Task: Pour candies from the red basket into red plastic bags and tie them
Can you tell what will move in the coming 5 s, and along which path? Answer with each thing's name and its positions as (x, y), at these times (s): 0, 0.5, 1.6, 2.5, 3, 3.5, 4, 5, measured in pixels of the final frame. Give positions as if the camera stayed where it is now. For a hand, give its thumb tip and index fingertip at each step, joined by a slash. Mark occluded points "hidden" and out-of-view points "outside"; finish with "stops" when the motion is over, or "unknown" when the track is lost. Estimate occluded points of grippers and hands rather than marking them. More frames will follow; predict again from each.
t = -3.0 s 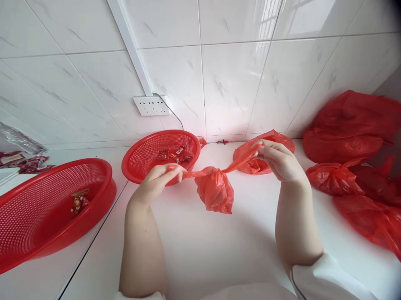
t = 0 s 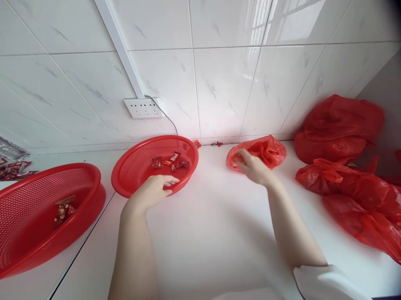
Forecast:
red plastic bag: (254, 155) (252, 154) (203, 149) (214, 187) (223, 197) (215, 198) (212, 200) (204, 221)
round red basket: (155, 165) (155, 165) (155, 165) (155, 165) (155, 165) (155, 165) (155, 165) (170, 164)
red and white candy packet: (157, 163) (157, 163) (157, 163) (157, 163) (157, 163) (157, 163) (157, 163) (172, 158)
small dark wrapped candies: (180, 164) (180, 164) (180, 164) (180, 164) (180, 164) (180, 164) (180, 164) (193, 166)
small red and white candy: (175, 156) (175, 156) (175, 156) (175, 156) (175, 156) (175, 156) (175, 156) (190, 156)
left hand: (171, 191)/(180, 181) (175, 195)/(186, 185) (217, 174)/(210, 153) (209, 190)/(216, 194) (206, 213)/(201, 209) (216, 209)/(212, 210) (211, 217)/(212, 195) (159, 189)/(162, 188)
right hand: (239, 161)/(234, 157) (232, 160)/(228, 161) (231, 178)/(228, 178) (226, 183)/(227, 184) (235, 189)/(239, 199) (229, 189)/(229, 188) (220, 198)/(217, 200) (211, 222)/(202, 212)

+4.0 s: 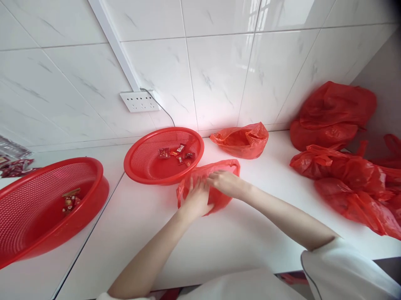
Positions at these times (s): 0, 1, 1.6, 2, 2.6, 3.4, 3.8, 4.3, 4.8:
red plastic bag: (209, 186) (201, 202) (201, 199) stops
round red basket: (164, 155) (168, 154) (168, 127) (183, 134) (177, 136) (200, 134) (187, 135) (181, 131) (192, 134)
red and white candy packet: (164, 153) (169, 146) (197, 145) (206, 150) (198, 156) (215, 158) (206, 157) (202, 155) (210, 166)
small dark wrapped candies: (186, 157) (190, 156) (194, 156) (200, 165) (204, 181) (209, 203) stops
small red and white candy: (180, 148) (186, 144) (176, 156) (184, 162) (183, 165) (196, 167) (198, 176) (208, 198) (208, 198)
left hand: (209, 202)/(209, 184) (158, 178)/(162, 178) (168, 176)/(164, 167) (176, 179)/(173, 171) (175, 179)/(173, 173) (185, 181)/(184, 178) (181, 179)/(178, 172) (176, 179)/(175, 174) (181, 181)/(180, 179)
right hand: (217, 184)/(214, 187) (208, 205)/(200, 197) (215, 159)/(207, 151) (202, 173)/(200, 159) unknown

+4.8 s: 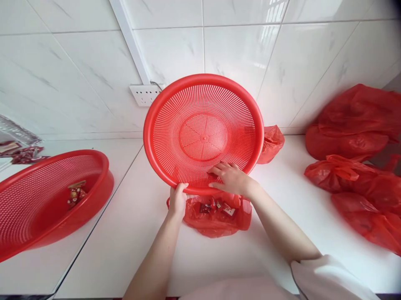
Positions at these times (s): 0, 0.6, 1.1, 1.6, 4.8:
large red basket: (50, 200) (50, 200) (50, 200) (50, 200) outside
red and white candy packet: (219, 168) (224, 153) (226, 161) (207, 214) hidden
small red wrapped candies: hidden (206, 170) (204, 169) (206, 171) (212, 201)
right hand: (211, 183)/(209, 174) (223, 151)/(221, 148) (220, 155)/(217, 156) (204, 179)/(202, 172) (89, 237)/(99, 211)

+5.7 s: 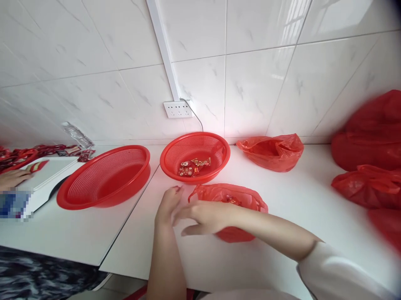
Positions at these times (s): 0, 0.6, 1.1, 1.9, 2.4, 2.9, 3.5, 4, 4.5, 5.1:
red plastic bag: (232, 208) (231, 210) (233, 209) (253, 194) (249, 196) (237, 185) (246, 185) (272, 166) (276, 187) (305, 181)
left hand: (189, 185)/(187, 196) (198, 194)/(200, 191) (198, 189)/(198, 189) (247, 185)/(245, 165) (239, 164)/(249, 177) (233, 187)/(241, 188) (232, 172)/(236, 171) (206, 163)/(204, 174) (219, 176)/(213, 186) (212, 172)/(213, 167)
right hand: (182, 234)/(170, 228) (268, 213)/(263, 209) (268, 206)/(265, 211) (268, 160)/(261, 163) (253, 168)/(249, 168) (249, 177)/(248, 176) (246, 161)/(244, 160) (329, 127)/(309, 159) (293, 154)/(295, 169) (316, 180)/(297, 169)

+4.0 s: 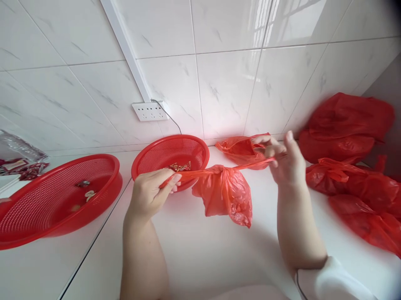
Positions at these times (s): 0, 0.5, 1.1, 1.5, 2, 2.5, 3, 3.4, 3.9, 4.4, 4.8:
red plastic bag: (224, 193) (236, 204) (270, 185) outside outside stops
red plastic bag: hidden hidden hidden hidden hidden hidden (224, 177) (208, 150) (188, 156) (222, 219) (216, 228)
bunch of red plastic bags: (244, 151) (244, 151) (244, 151) (244, 151) (244, 151) (242, 168) (239, 187) (237, 188) (243, 151) (240, 143) (240, 143)
left hand: (175, 176)/(174, 189) (194, 187)/(189, 197) (187, 182)/(189, 175) (183, 179)/(184, 175) (189, 181)/(191, 177) (194, 185)/(198, 179) (221, 192)/(225, 184) (216, 180)/(221, 169) (157, 163)/(192, 151) (203, 168)/(219, 172) (212, 203)/(209, 202)
right hand: (291, 132)/(277, 163) (263, 158)/(267, 173) (287, 179)/(271, 169) outside (262, 150)/(252, 146) unknown

